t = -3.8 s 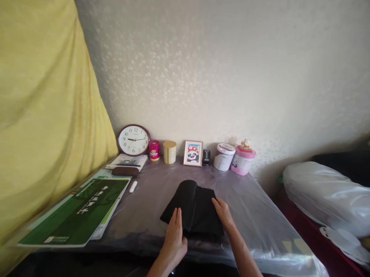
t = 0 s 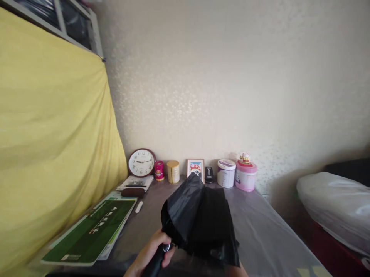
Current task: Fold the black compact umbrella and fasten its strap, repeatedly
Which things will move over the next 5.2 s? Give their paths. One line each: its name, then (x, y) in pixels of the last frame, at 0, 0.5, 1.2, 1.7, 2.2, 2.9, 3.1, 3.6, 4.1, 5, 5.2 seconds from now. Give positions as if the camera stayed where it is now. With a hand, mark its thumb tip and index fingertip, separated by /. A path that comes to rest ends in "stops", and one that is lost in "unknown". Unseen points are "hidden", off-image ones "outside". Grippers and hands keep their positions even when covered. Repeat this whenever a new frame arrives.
black compact umbrella: (192, 219) (192, 222) (198, 230) (195, 230) (192, 230) (192, 229) (192, 231) (195, 227) (195, 228) (191, 227) (191, 228)
left hand: (170, 237)/(170, 238) (181, 248)/(182, 235) (186, 266)/(181, 230) (184, 266)/(181, 231) (184, 265)/(181, 236) (185, 276)/(191, 232) (186, 268)/(190, 231) (181, 253)/(191, 232) (183, 261)/(191, 230) (184, 266)/(189, 234) (183, 270)/(187, 237)

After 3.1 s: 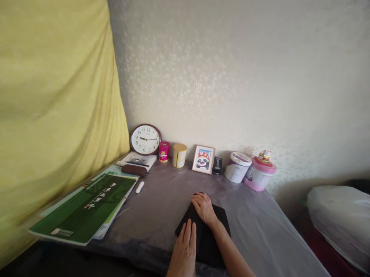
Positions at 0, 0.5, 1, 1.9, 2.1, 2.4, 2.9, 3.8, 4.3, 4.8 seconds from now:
left hand: (188, 265)/(195, 225) (183, 245)/(195, 224) (184, 254)/(195, 223) (186, 260)/(192, 227) (184, 263)/(190, 229) (186, 255)/(189, 233) (184, 246)/(195, 227) (181, 246)/(194, 225) (183, 260)/(194, 225) (184, 266)/(193, 226)
right hand: (193, 200)/(189, 203) (227, 205)/(224, 203) (225, 223)/(224, 221) (196, 200)/(197, 201) (192, 203)/(194, 200) (190, 205)/(188, 204) (190, 211)/(185, 212) (198, 205)/(195, 202) (227, 222)/(224, 222) (212, 208)/(209, 206)

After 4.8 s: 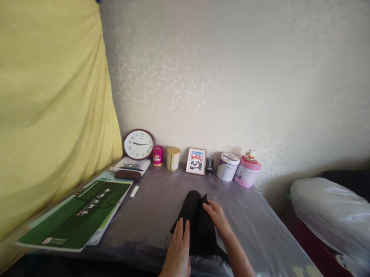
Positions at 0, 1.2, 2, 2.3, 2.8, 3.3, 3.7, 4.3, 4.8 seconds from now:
left hand: (179, 260)/(187, 223) (184, 246)/(190, 223) (179, 252)/(186, 224) (179, 252)/(184, 221) (176, 257)/(185, 222) (176, 256)/(181, 227) (178, 249)/(181, 221) (180, 244)/(183, 231) (178, 248)/(187, 225)
right hand: (204, 203)/(202, 202) (184, 207)/(180, 206) (197, 192)/(195, 190) (213, 211)/(212, 211) (199, 206)/(198, 204) (184, 205)/(186, 199) (182, 205)/(180, 207) (182, 208)/(179, 208) (182, 208)/(178, 208)

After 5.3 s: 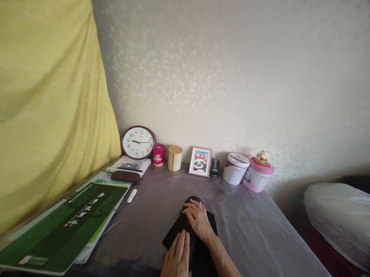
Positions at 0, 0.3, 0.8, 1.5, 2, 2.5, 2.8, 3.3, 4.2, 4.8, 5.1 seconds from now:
left hand: (176, 270)/(188, 235) (177, 270)/(187, 234) (184, 273)/(186, 233) (176, 275)/(180, 231) (174, 274)/(177, 230) (172, 270)/(170, 229) (171, 271)/(175, 235) (171, 270)/(174, 236) (173, 268)/(173, 234) stops
right hand: (187, 211)/(181, 213) (193, 196)/(189, 200) (222, 227)/(218, 225) (201, 217)/(200, 211) (185, 213)/(187, 205) (181, 215)/(178, 220) (180, 223)/(175, 225) (182, 205)/(177, 209) (204, 219)/(205, 214) (186, 214)/(189, 203) (184, 212)/(182, 209)

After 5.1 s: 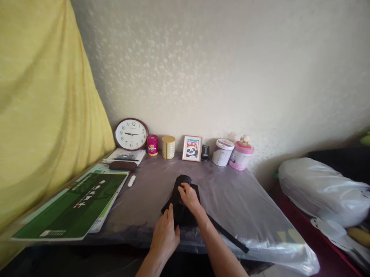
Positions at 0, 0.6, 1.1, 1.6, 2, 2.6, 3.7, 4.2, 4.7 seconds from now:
black compact umbrella: (180, 201) (182, 200) (180, 200) (181, 200) (181, 200) (182, 200) (181, 203) (183, 196) (192, 197)
right hand: (179, 188)/(178, 186) (178, 196)/(171, 194) (177, 185)/(173, 186) (195, 181)/(193, 179) (193, 188)/(195, 185) (187, 187)/(187, 187) (184, 185)/(192, 182) (185, 185)/(189, 182) (196, 186)/(195, 181)

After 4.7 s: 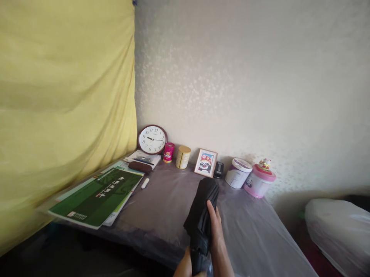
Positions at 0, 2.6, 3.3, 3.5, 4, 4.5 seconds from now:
black compact umbrella: (202, 215) (206, 226) (204, 221) (201, 221) stops
left hand: (205, 274)/(198, 246) outside/(198, 233) (197, 249)/(193, 215) (191, 246)/(193, 216) (189, 245)/(197, 221) (188, 248)/(197, 227)

